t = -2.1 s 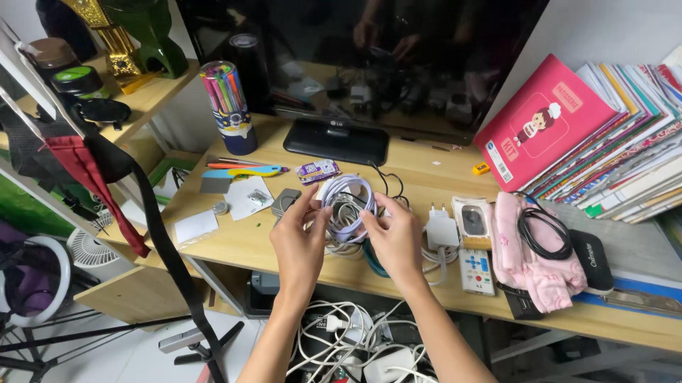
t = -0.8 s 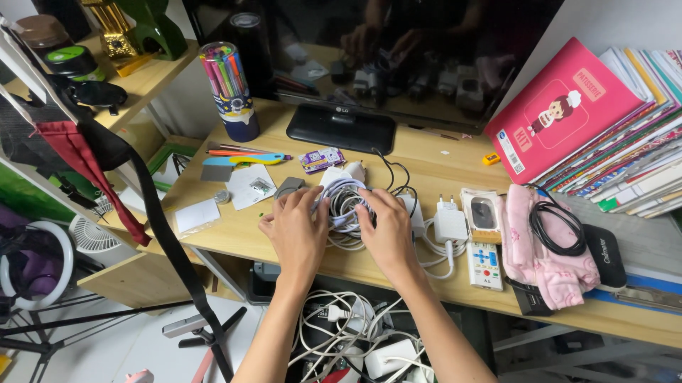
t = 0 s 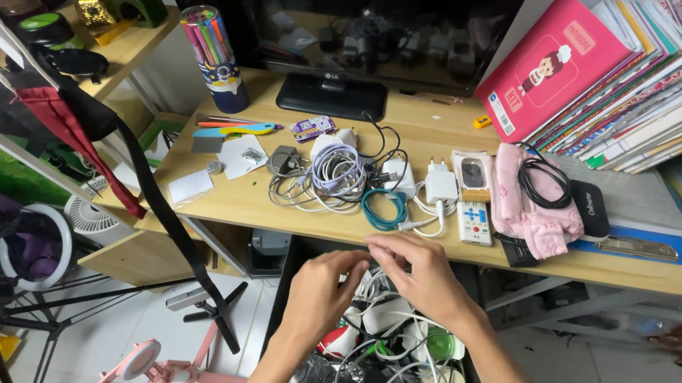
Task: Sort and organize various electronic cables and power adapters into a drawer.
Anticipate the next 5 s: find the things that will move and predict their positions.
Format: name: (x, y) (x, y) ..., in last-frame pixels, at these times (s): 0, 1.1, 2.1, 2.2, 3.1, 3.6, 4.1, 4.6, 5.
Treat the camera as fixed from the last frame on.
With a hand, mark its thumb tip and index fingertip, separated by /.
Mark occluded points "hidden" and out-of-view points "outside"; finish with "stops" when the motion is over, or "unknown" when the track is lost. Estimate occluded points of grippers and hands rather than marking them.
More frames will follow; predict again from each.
light grey USB cable: hidden hidden hidden hidden (382, 317) (396, 293) (390, 270) (341, 245) (391, 245)
white device with green button: (386, 316) (406, 313) hidden hidden hidden hidden hidden hidden hidden
tangle of white cables and plugs: (368, 293) (354, 291) (364, 287) (363, 288) (385, 338) stops
left hand: (364, 266)/(363, 260) (356, 326)/(356, 305) (344, 308)/(353, 283) (350, 313)/(355, 286) (370, 303)/(375, 321) (361, 254)/(380, 279) (346, 231)/(374, 252) (273, 195)/(292, 199) (348, 271)/(347, 248)
right hand: (377, 253)/(372, 240) (415, 328)/(411, 300) (399, 323)/(400, 302) (384, 361)/(381, 342) (434, 350)/(422, 350) (488, 349)/(464, 337) (475, 318)/(453, 306) (411, 348)/(412, 354) (410, 305)/(398, 313)

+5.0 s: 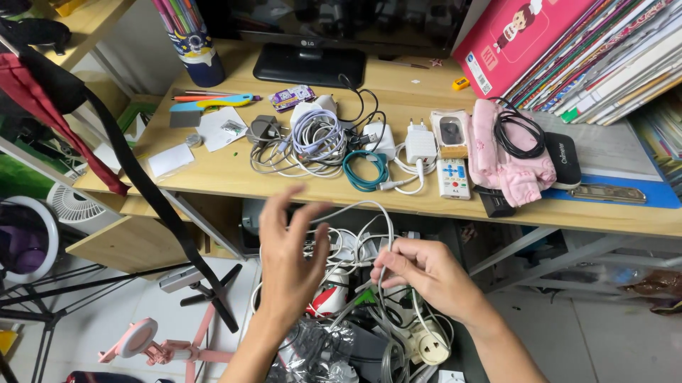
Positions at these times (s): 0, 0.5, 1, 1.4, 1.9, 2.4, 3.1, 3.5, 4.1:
light grey USB cable: (368, 204) (364, 194) (358, 195) (324, 186) (317, 187) (368, 145) (383, 155) (372, 172) (366, 193)
white device with green button: hidden hidden (372, 328) (372, 328) (372, 328) (372, 328) (372, 328) (372, 328) (373, 278)
tangle of white cables and plugs: (343, 253) (343, 253) (343, 253) (352, 291) (348, 301) (357, 283) (348, 265) (337, 261) (345, 256)
left hand: (324, 226)/(321, 203) (371, 275)/(376, 274) (367, 244)/(368, 249) (350, 216)/(364, 225) (349, 210)/(364, 217) (380, 279)/(355, 251) (370, 282)/(364, 267) (371, 303)/(368, 278) (337, 267)/(339, 229)
right hand: (387, 259)/(377, 268) (362, 203)/(352, 216) (373, 238)/(356, 242) (364, 273)/(357, 264) (362, 272)/(363, 260) (379, 245)/(374, 236) (392, 256)/(390, 252) (381, 271)/(391, 266) (401, 308)/(366, 276)

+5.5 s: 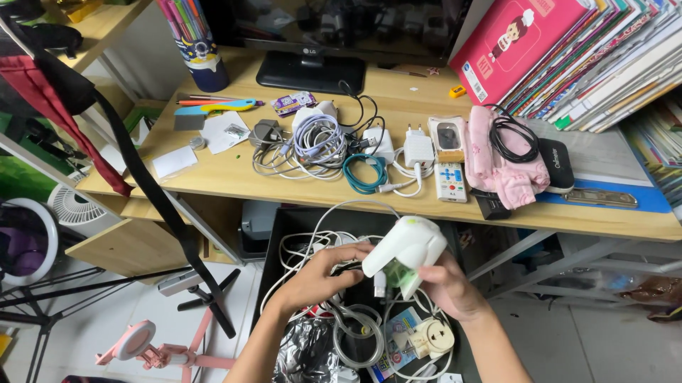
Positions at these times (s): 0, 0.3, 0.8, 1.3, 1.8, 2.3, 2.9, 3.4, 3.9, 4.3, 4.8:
light grey USB cable: (352, 203) (367, 237) (401, 253) (398, 248) (377, 217) (362, 202) (372, 217) (400, 266) (406, 240) (476, 159) (342, 160)
white device with green button: (406, 251) (421, 245) (407, 279) (402, 272) (422, 259) (405, 339) (405, 339) (397, 341) stops
left hand: (358, 278)/(372, 264) (362, 254)/(373, 238) (371, 269)/(379, 264) (372, 265)/(378, 264) (351, 243)/(360, 249) (319, 214)/(330, 205) (346, 228)/(357, 217) (373, 279)/(384, 273) (360, 255)/(353, 209) (327, 277)/(340, 255) (312, 203)/(332, 205)
right hand: (425, 271)/(406, 231) (441, 264)/(426, 215) (424, 307)/(394, 265) (417, 298)/(394, 253) (430, 286)/(417, 238) (423, 360)/(390, 326) (436, 340)/(388, 327) (420, 237)/(396, 233) (435, 306)/(396, 285) (542, 210)/(521, 172) (352, 301)/(351, 309)

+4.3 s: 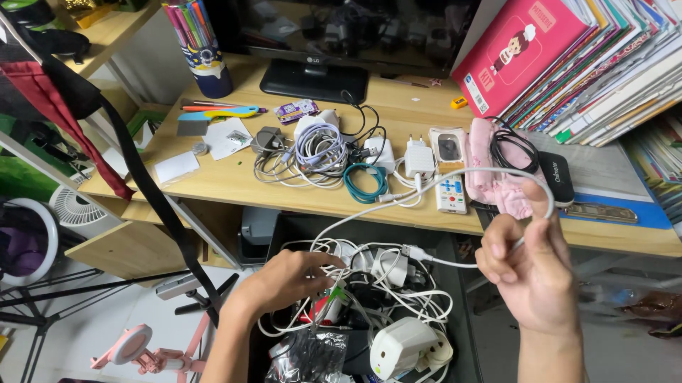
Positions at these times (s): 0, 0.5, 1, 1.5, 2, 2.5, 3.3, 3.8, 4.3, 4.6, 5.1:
light grey USB cable: (480, 170) (346, 168) (479, 239) (371, 166) (358, 167) (379, 273) (366, 192) (451, 230) (361, 253) (351, 262) (386, 255)
left hand: (328, 284)/(341, 262) (315, 210)/(335, 212) (373, 298)/(378, 297) (299, 205)/(312, 200) (316, 244)/(300, 246) (380, 275)/(391, 254) (285, 189)/(284, 188) (380, 311)/(386, 302) (352, 262)/(348, 250) (348, 251)/(343, 239) (366, 285)/(370, 266)
right hand: (545, 223)/(525, 185) (352, 309)/(351, 316) (494, 232)/(462, 247) (446, 230)/(401, 230) (397, 266)/(392, 294) (346, 287)/(341, 336) (443, 225)/(411, 216) (453, 200)/(468, 155) (351, 258)/(332, 249) (351, 271)/(330, 307) (380, 255)/(360, 211)

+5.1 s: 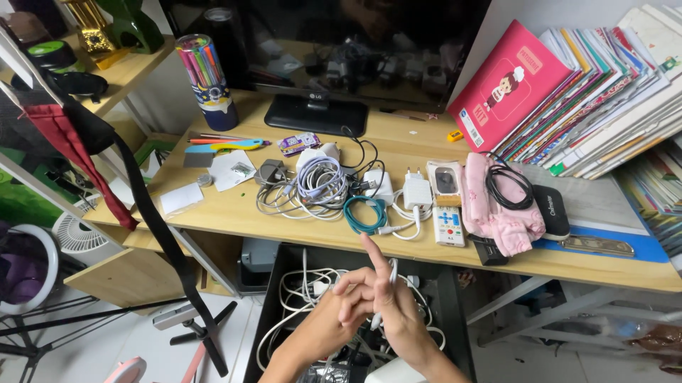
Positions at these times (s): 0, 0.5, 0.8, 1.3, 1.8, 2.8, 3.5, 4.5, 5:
light grey USB cable: (389, 282) (380, 273) (360, 295) (382, 275) (395, 276) (361, 297) (402, 266) (361, 302) (344, 271)
left hand: (369, 312)/(373, 293) (342, 320)/(336, 314) (340, 281)/(338, 275) (353, 272)/(357, 279) (353, 316)/(354, 324) (340, 271)/(341, 272) (366, 333)/(361, 333) (355, 299)/(367, 267) (333, 252)/(338, 237)
right hand: (383, 282)/(363, 238) (357, 277)/(343, 280) (346, 315)/(339, 334) (398, 267)/(347, 267) (405, 257)/(392, 212) (360, 320)/(365, 353) (391, 264)/(371, 234) (354, 326)/(361, 338) (355, 267)/(355, 251)

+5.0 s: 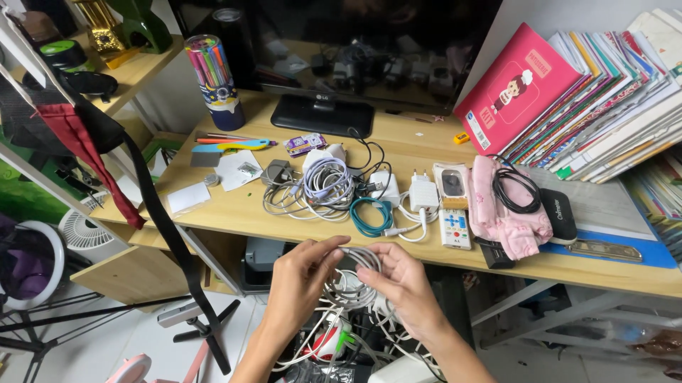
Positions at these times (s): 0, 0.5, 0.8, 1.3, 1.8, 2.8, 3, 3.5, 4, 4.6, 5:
light grey USB cable: (352, 274) (360, 202) (368, 176) (365, 185) (367, 183) (373, 186) (373, 186) (370, 188) (370, 187) (387, 183) (389, 181)
left hand: (341, 256)/(346, 240) (350, 174)/(349, 167) (353, 166)/(346, 155) (353, 179)/(349, 164) (353, 171)/(346, 156) (359, 179)/(366, 159) (354, 182)/(362, 168) (346, 186)/(354, 177) (350, 173)/(352, 159) (367, 186)/(368, 178) (370, 192)/(369, 174)
right hand: (362, 270)/(362, 255) (373, 195)/(382, 181) (382, 170)/(389, 161) (380, 178)/(385, 171) (379, 174)/(385, 170) (394, 185)/(387, 179) (388, 186)/(390, 182) (386, 187)/(386, 180) (387, 183)/(389, 170) (422, 187)/(416, 175) (423, 180)/(427, 166)

